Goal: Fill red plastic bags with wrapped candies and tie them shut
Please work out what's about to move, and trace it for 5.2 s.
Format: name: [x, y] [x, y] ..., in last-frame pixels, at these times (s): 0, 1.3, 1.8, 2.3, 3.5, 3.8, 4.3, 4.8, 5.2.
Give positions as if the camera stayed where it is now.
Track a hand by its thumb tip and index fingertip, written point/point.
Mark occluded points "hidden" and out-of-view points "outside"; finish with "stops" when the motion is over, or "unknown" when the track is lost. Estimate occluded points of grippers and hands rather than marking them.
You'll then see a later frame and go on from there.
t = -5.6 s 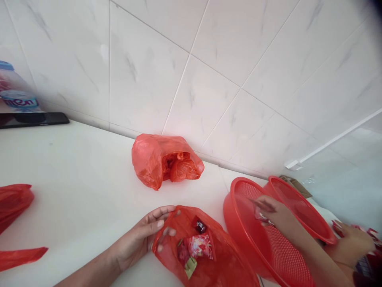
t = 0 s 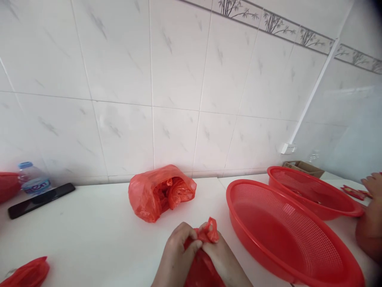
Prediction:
red plastic bag: [202, 263] [202, 262] [203, 265] [200, 272] outside stops
red plastic bag: hidden hidden hidden hidden hidden [178, 194] [173, 227] [182, 224] [181, 224]
left hand: [198, 243]/[197, 247] [185, 255]/[190, 255] [182, 265]/[179, 279] unknown
right hand: [197, 240]/[198, 240] [205, 252]/[197, 240] [215, 231]/[212, 227] [213, 226]/[211, 232] [181, 237]/[183, 224] [170, 219]/[171, 202] [187, 259]/[173, 246] [211, 228]/[206, 222] [207, 231]/[207, 220]

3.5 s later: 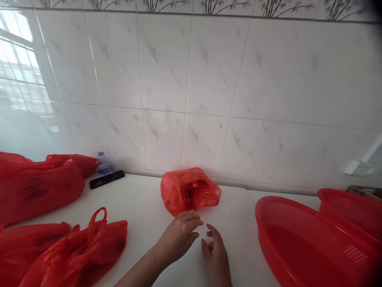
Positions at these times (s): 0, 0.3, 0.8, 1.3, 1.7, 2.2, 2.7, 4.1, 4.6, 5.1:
red plastic bag: hidden [203, 197] [196, 226] [205, 226] [204, 226] [207, 234] [209, 242] [215, 268] [208, 273] outside
left hand: [194, 235]/[205, 226] [181, 214]/[186, 202] [182, 211]/[185, 201] [185, 215]/[186, 221] [181, 211]/[182, 217] [187, 216]/[187, 218] [183, 222]/[187, 222] [185, 248]/[187, 235] unknown
right hand: [204, 239]/[205, 226] [194, 218]/[195, 202] [208, 261]/[196, 244] [235, 240]/[229, 232] [231, 241]/[231, 231] [217, 261]/[210, 247] [228, 253]/[217, 241] outside/[233, 279] outside [230, 271]/[225, 258]

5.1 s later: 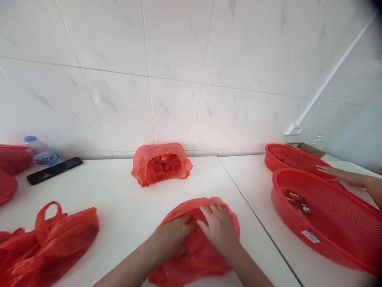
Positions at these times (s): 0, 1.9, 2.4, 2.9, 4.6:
red plastic bag: [196, 242] hidden hidden [194, 228] [195, 226]
handful of wrapped candies: [298, 203] hidden hidden hidden [201, 219]

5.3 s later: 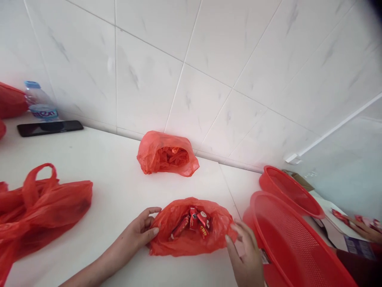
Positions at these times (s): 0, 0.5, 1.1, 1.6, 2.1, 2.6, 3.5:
red plastic bag: [191, 228] [192, 234] [193, 236] [192, 236] [194, 240] stops
left hand: [160, 226]/[162, 212] [160, 229]/[161, 212] [163, 238]/[163, 211] [164, 243]/[162, 212] [164, 248]/[163, 214] [165, 251]/[165, 219] [165, 243]/[167, 218]
right hand: [229, 240]/[229, 229] [223, 273]/[217, 266] [227, 275]/[221, 273] outside outside outside [227, 277]/[232, 257]

